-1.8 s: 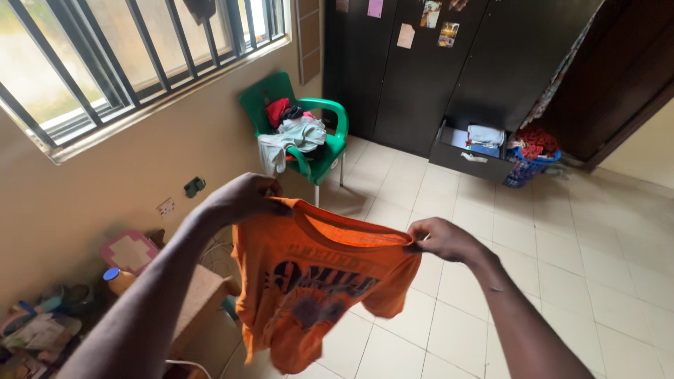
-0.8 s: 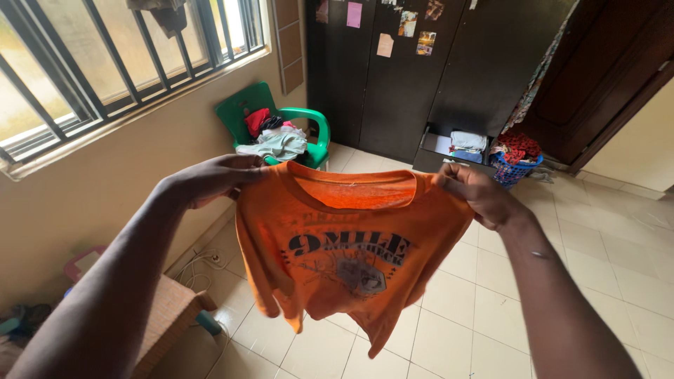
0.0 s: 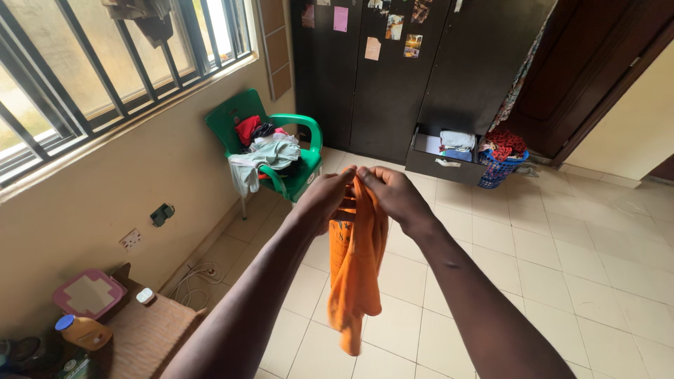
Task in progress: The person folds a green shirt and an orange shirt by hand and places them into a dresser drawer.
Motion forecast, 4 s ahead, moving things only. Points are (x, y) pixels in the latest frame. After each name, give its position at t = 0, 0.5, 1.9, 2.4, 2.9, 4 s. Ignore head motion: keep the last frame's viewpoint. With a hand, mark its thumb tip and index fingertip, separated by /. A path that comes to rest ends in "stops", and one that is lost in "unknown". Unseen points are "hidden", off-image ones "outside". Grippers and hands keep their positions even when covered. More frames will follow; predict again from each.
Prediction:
orange printed T-shirt: (356, 253) (360, 247) (369, 238) (367, 249) (358, 267) (378, 243)
left hand: (355, 168)/(360, 185) (341, 174)/(338, 175) (341, 150)/(345, 155) (391, 175)/(379, 178) (383, 190)/(371, 187) (377, 173)/(378, 189)
right hand: (362, 172)/(356, 182) (377, 200)/(367, 188) (424, 204)/(422, 194) (410, 189)/(403, 184) (400, 233)/(400, 221) (403, 186)/(407, 179)

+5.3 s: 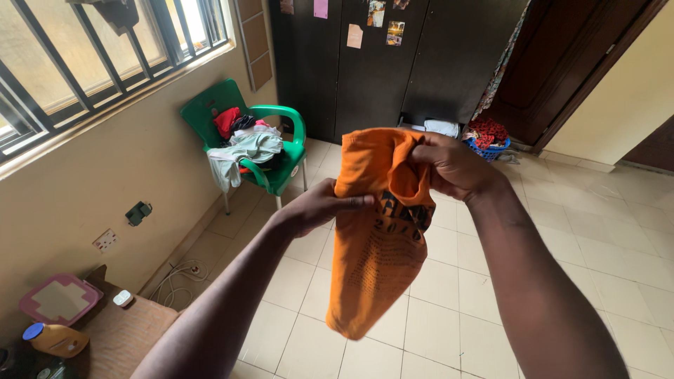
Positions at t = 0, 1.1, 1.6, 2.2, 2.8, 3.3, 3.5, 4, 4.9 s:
orange printed T-shirt: (377, 226) (354, 200) (362, 210) (356, 217) (346, 238) (355, 263) (362, 257) (369, 234) (372, 225)
left hand: (369, 203)/(375, 197) (330, 139)/(338, 150) (336, 152)/(339, 155) (353, 137)/(361, 151) (321, 129)/(330, 146) (315, 167)/(334, 215) (329, 178)/(342, 194) (336, 173)/(338, 187) (342, 189)/(335, 174)
right hand: (412, 153)/(396, 146) (422, 135)/(412, 142) (439, 126)/(422, 128) (440, 174)/(412, 173) (382, 257)/(357, 226) (399, 224)/(396, 232) (398, 231)/(385, 224) (428, 193)/(401, 191) (399, 196)/(400, 176)

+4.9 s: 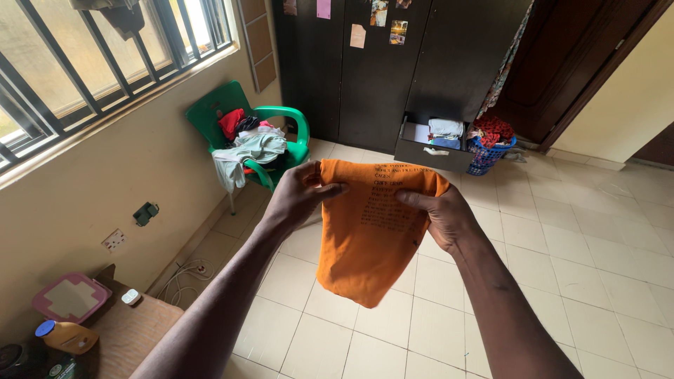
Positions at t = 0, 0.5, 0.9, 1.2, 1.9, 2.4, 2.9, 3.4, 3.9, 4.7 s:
orange printed T-shirt: (374, 226) (372, 216) (368, 219) (367, 210) (348, 225) (363, 237) (364, 230) (351, 236) (358, 224) (359, 226)
left hand: (344, 191)/(337, 176) (352, 164)/(347, 156) (353, 154)/(346, 142) (356, 148)/(349, 137) (324, 132)/(310, 127) (316, 177)/(335, 193) (335, 232)/(339, 187) (345, 208)/(345, 186) (340, 202)/(336, 168) (336, 200)/(324, 199)
right hand: (400, 197)/(402, 177) (421, 168)/(442, 148) (423, 166)/(423, 160) (430, 173)/(427, 158) (402, 198)/(382, 191) (402, 177)/(386, 177) (403, 191)/(392, 193) (395, 204)/(429, 198) (389, 206)/(399, 170) (385, 212)/(385, 180)

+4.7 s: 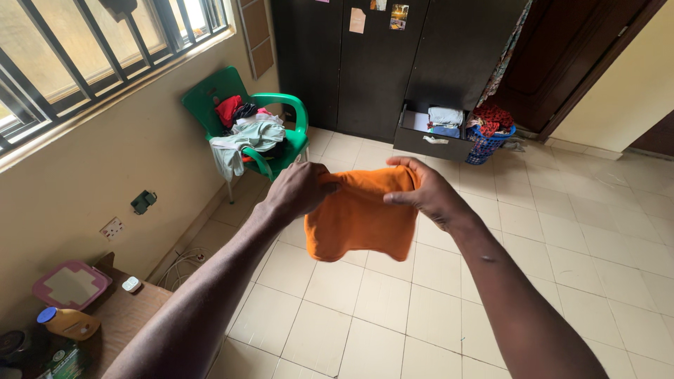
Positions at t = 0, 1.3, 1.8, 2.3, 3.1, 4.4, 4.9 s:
orange printed T-shirt: (361, 214) (398, 222) (402, 217) (408, 215) (400, 222) (417, 234) (444, 189)
left hand: (337, 187)/(324, 186) (397, 191)/(384, 189) (363, 202)/(351, 204) (362, 205)/(355, 199) (352, 214)/(357, 217) (391, 219)/(389, 219) (407, 176)/(405, 171)
right hand: (387, 199)/(387, 167) (422, 203)/(384, 193) (443, 198)/(403, 186) (459, 199)/(419, 183) (476, 183)/(408, 174) (446, 235)/(439, 225) (471, 198)/(466, 186)

